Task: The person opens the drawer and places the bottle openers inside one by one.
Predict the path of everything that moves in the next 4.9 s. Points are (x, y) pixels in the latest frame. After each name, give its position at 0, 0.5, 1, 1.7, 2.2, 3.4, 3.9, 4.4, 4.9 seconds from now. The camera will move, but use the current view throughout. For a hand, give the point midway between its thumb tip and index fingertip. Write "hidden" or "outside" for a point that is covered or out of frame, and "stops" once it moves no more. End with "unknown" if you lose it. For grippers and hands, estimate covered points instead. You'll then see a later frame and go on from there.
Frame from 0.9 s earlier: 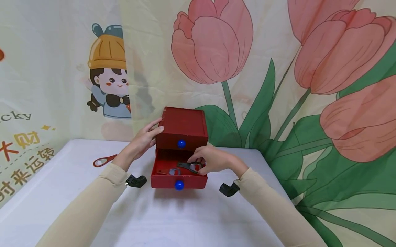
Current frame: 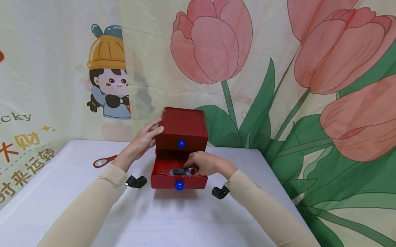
right hand: (187, 175) (186, 174) (196, 166) (212, 168) (210, 179) (180, 192) (176, 187) (174, 185) (174, 181)

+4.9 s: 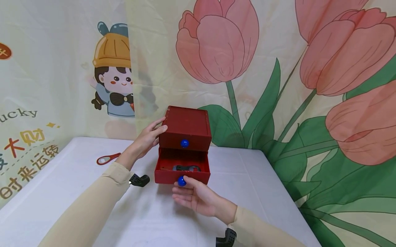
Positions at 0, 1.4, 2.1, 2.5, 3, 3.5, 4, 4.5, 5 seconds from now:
red drawer with blue knob: (183, 173) (183, 162) (183, 158) stops
right hand: (177, 180) (179, 165) (179, 159) (179, 158) (179, 157) (180, 157) (196, 162) (215, 147) (210, 125)

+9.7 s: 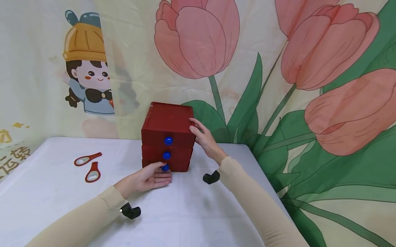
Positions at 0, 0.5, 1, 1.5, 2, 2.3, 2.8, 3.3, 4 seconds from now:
red drawer with blue knob: (165, 165) (166, 165) (165, 166) (165, 166) (164, 170) (164, 172) (164, 174) (165, 176) (164, 179)
left hand: (165, 169) (165, 168) (165, 169) (165, 169) (164, 175) (164, 179) (163, 182) (164, 185) (164, 190)

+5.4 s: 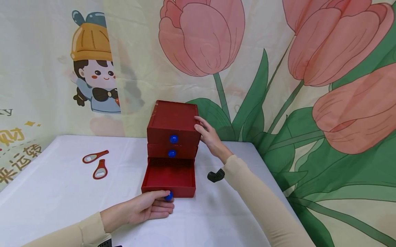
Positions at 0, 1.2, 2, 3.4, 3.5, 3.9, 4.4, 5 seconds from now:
left hand: (169, 198) (156, 198) (124, 184) (95, 169) (95, 169) (98, 170) (102, 171) (106, 172)

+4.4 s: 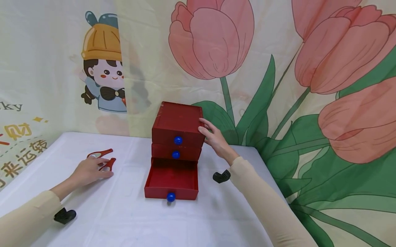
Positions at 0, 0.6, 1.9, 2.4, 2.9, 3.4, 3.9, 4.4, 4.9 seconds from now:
red bottle opener: (108, 167) (112, 167) (142, 169) (163, 170) (177, 174) (181, 178) (183, 181) stops
left hand: (107, 169) (110, 170) (143, 173) (162, 173) (175, 177) (179, 181) (182, 183) (181, 185) (176, 181)

